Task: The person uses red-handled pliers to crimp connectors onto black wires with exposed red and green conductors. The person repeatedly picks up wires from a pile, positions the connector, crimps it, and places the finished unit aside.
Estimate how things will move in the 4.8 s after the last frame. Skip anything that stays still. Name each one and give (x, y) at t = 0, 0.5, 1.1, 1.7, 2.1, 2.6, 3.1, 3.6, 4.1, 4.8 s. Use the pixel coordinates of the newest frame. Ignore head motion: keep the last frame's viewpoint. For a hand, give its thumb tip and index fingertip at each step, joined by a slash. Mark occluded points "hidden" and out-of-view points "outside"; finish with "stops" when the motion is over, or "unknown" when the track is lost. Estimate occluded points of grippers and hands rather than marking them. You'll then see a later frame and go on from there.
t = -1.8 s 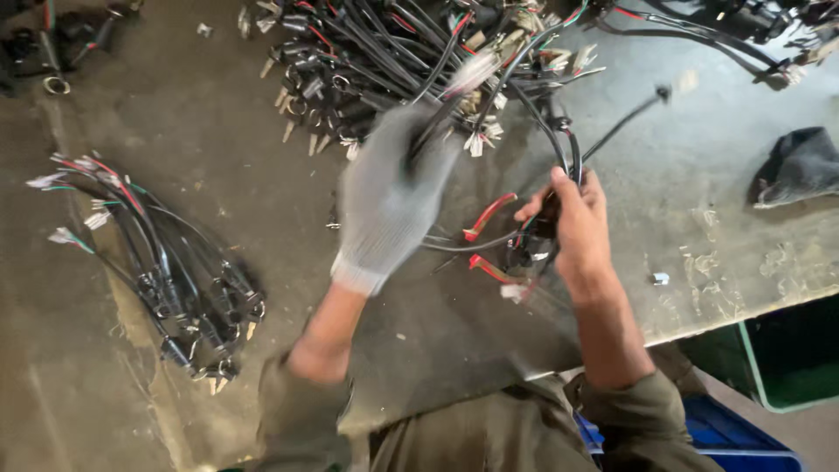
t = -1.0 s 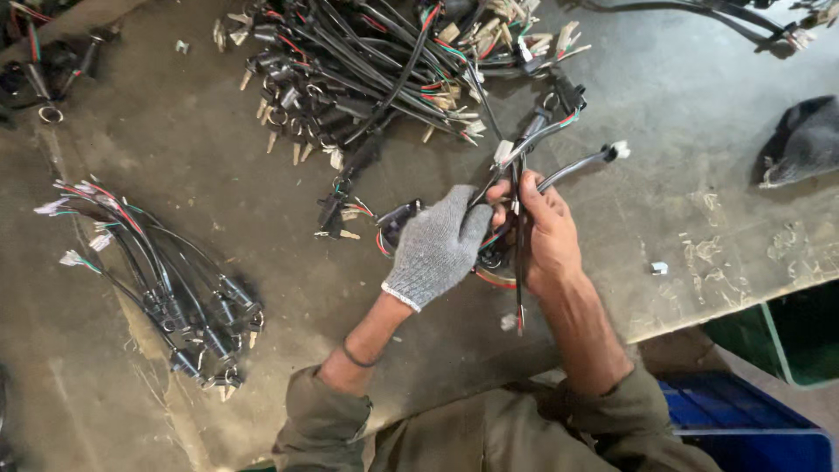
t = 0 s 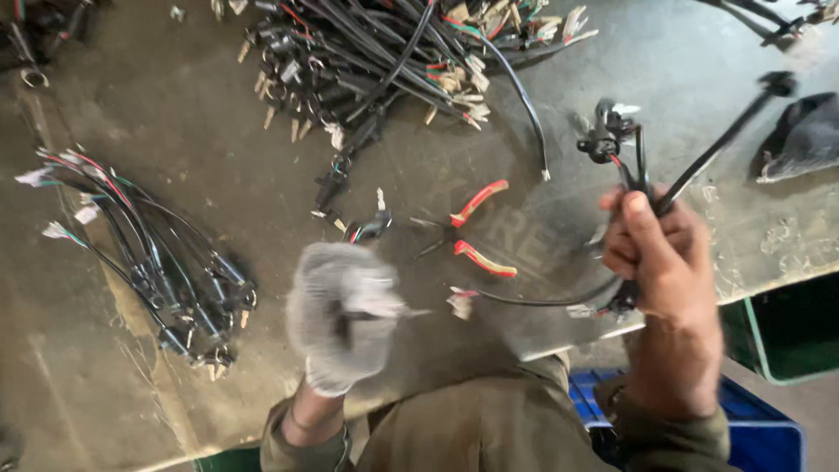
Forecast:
black key switch cable: (666, 202) (578, 94) (640, 217) (689, 263) (666, 262) (455, 307) (468, 313) (431, 304) (515, 326) (353, 280)
black key switch cable: (351, 282) (314, 283) (414, 275) hidden hidden hidden hidden hidden hidden hidden
black cable with white connector: (596, 291) (467, 172) stops
left hand: (381, 289)/(382, 290) (310, 316)/(301, 295) (457, 149)/(380, 79) (461, 215)/(464, 197) (499, 233)/(522, 169) (451, 252)/(476, 234) (428, 351)/(451, 313) (444, 340)/(446, 317) (475, 342)/(464, 308) (413, 287)/(408, 268)
right hand: (633, 189)/(607, 196) (550, 48)/(532, 41) (803, 117)/(747, 120) (812, 229)/(738, 251) (777, 209)/(731, 234) (529, 312)/(493, 333) (472, 314)/(485, 327) (486, 353)/(485, 308) (725, 261)/(690, 268) (446, 281)/(455, 259)

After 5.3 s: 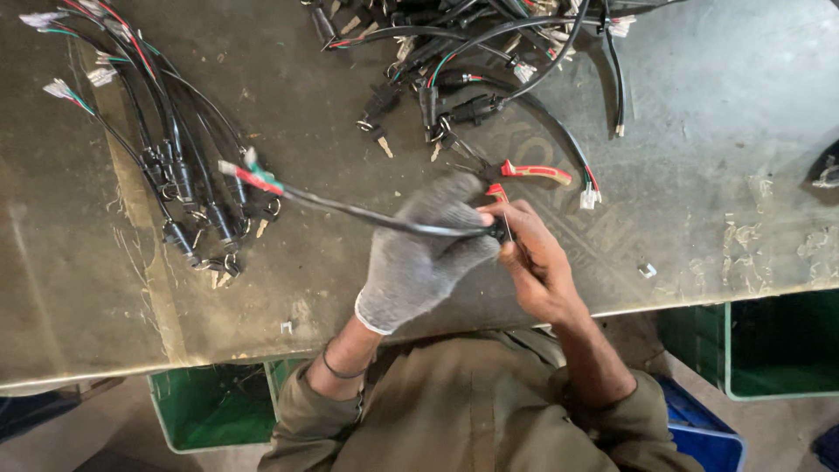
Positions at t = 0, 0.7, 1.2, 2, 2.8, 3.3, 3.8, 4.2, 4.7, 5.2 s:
red-handled pliers: (506, 177) (506, 177) (506, 177) (500, 185) (506, 250) (497, 251) (498, 253) (495, 253) (486, 240) (503, 200)
black key switch cable: (400, 224) (428, 163) (412, 271) (410, 139) (515, 199) (485, 175) (513, 169) (512, 165) (497, 159) (126, 71)
left hand: (489, 246)/(480, 217) (488, 250)/(491, 218) (478, 309)/(493, 289) (443, 227)/(451, 209) (474, 290)/(468, 215) (477, 268)/(449, 209) (467, 258)/(455, 199) (479, 276)/(462, 212) (471, 263)/(457, 205) (429, 119)/(396, 82)
right hand: (501, 246)/(487, 215) (504, 236)/(486, 234) (487, 301)/(469, 275) (486, 204)/(518, 173) (477, 244)/(496, 225) (487, 254)/(498, 238) (483, 265)/(503, 246) (485, 263)/(501, 242) (471, 248)/(490, 230) (467, 216)/(511, 165)

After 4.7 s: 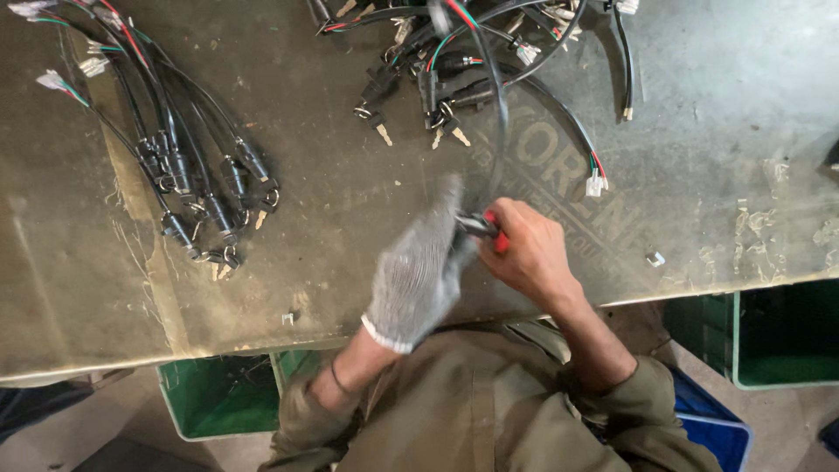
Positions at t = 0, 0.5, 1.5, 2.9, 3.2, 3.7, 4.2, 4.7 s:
red-handled pliers: (489, 229) (506, 188) (561, 177) stops
black key switch cable: (499, 144) (119, 61) stops
black key switch cable: (485, 17) (485, 17) (456, 219) (400, 204) (391, 205) (385, 180) (398, 173) (384, 223)
left hand: (474, 253)/(458, 194) (430, 105)/(395, 66) (447, 198)/(470, 176) (460, 205)/(453, 179) (482, 231)/(454, 169) (486, 223)/(454, 162) (479, 228)/(471, 181) (468, 261)/(483, 233)
right hand: (474, 238)/(493, 219) (470, 206)/(514, 152) (476, 264)/(469, 258) (497, 227)/(517, 197) (506, 242)/(492, 211) (497, 237)/(492, 195) (486, 227)/(473, 215) (466, 247)/(483, 273)

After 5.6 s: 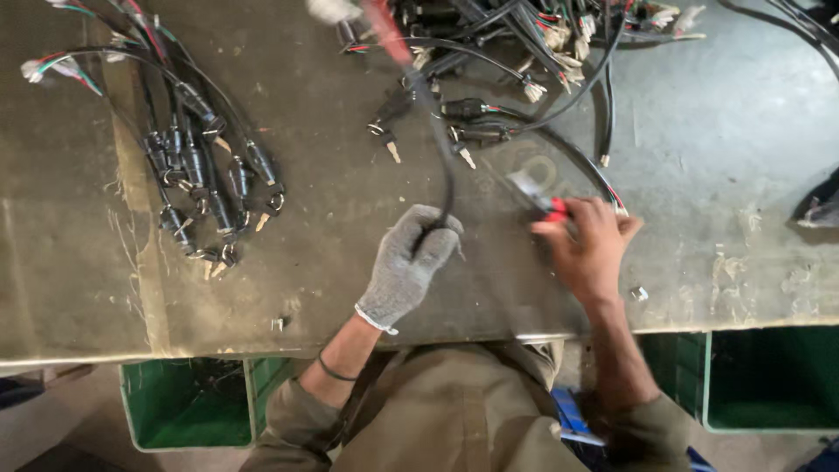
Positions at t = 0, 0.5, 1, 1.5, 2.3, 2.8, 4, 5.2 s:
red-handled pliers: (548, 208) (514, 263) (510, 265) (501, 255) (492, 259) (502, 221) (564, 201) (564, 201)
black key switch cable: (442, 144) (534, 186) (534, 191) (518, 182) (545, 180) (391, 170) hidden hidden
black key switch cable: hidden hidden hidden hidden hidden hidden (544, 224) (593, 310)
left hand: (451, 235)/(452, 227) (488, 296)/(478, 212) (494, 302)/(484, 224) (482, 288)/(463, 208) (473, 275)/(468, 215) (402, 232)/(381, 184) (516, 276)/(519, 253) (544, 345)/(551, 324)
right hand: (535, 226)/(560, 209) (497, 263)/(504, 230) (477, 257)/(501, 239) (488, 262)/(504, 244) (485, 265)/(498, 251) (480, 232)/(511, 207) (572, 221)/(540, 235) (713, 294)/(657, 329)

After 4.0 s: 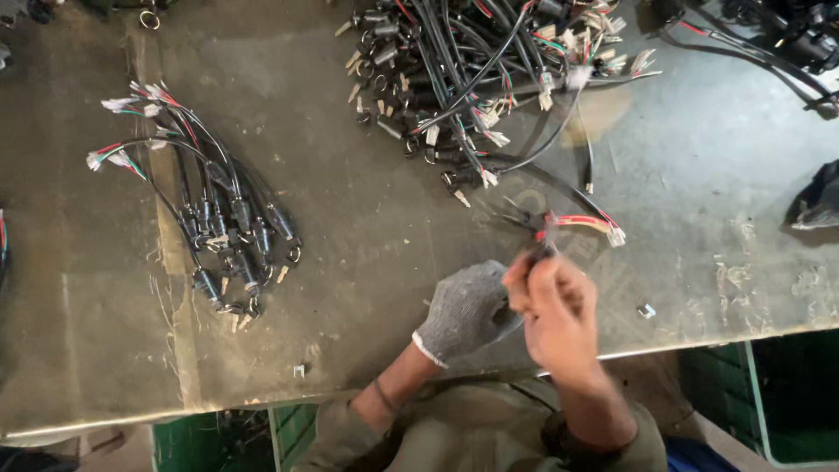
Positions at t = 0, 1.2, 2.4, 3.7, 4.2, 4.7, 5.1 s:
black key switch cable: (540, 256) (585, 330) (386, 273) (444, 237) (427, 290) (451, 228) (443, 220)
left hand: (522, 307)/(521, 285) (550, 371)/(556, 351) (478, 292)/(466, 275) (489, 321)/(494, 279) (481, 344)/(486, 321) (481, 291)/(482, 258) (443, 280)/(460, 268)
right hand: (564, 250)/(536, 266) (669, 301)/(634, 340) (499, 299)/(489, 269) (479, 302)/(481, 308) (503, 337)/(471, 339) (497, 277)/(491, 267) (529, 258)/(570, 224)

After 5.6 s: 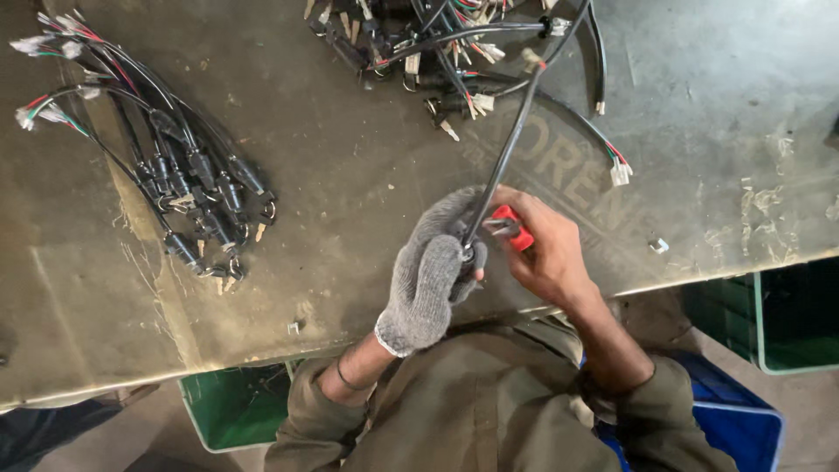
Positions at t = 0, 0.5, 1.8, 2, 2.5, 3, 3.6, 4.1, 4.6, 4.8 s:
red-handled pliers: (510, 228) (501, 251) (493, 246) (496, 247) (509, 265) (485, 242) (500, 250) (506, 186) stops
black key switch cable: (498, 173) (507, 203) (500, 168) (517, 164) (542, 215) (541, 232) (513, 228) (186, 155) hidden hidden
black key switch cable: (461, 31) (461, 31) (461, 31) (461, 31) (461, 31) (461, 31) (461, 31) (461, 31) (470, 120) (512, 181)
left hand: (455, 245)/(472, 205) (460, 294)/(471, 217) (457, 260)/(449, 198) (471, 259)/(454, 194) (494, 306)/(495, 232) (499, 314)/(500, 237) (489, 287)/(469, 222) (263, 191)/(168, 162) (419, 202)/(416, 181) (461, 254)/(474, 235)
right hand: (503, 237)/(499, 210) (493, 252)/(493, 227) (487, 254)/(494, 232) (488, 246)/(505, 240) (470, 270)/(482, 246) (464, 252)/(480, 236) (479, 247)/(495, 235) (495, 141)/(524, 86) (576, 86)/(572, 65) (550, 171)/(506, 174)

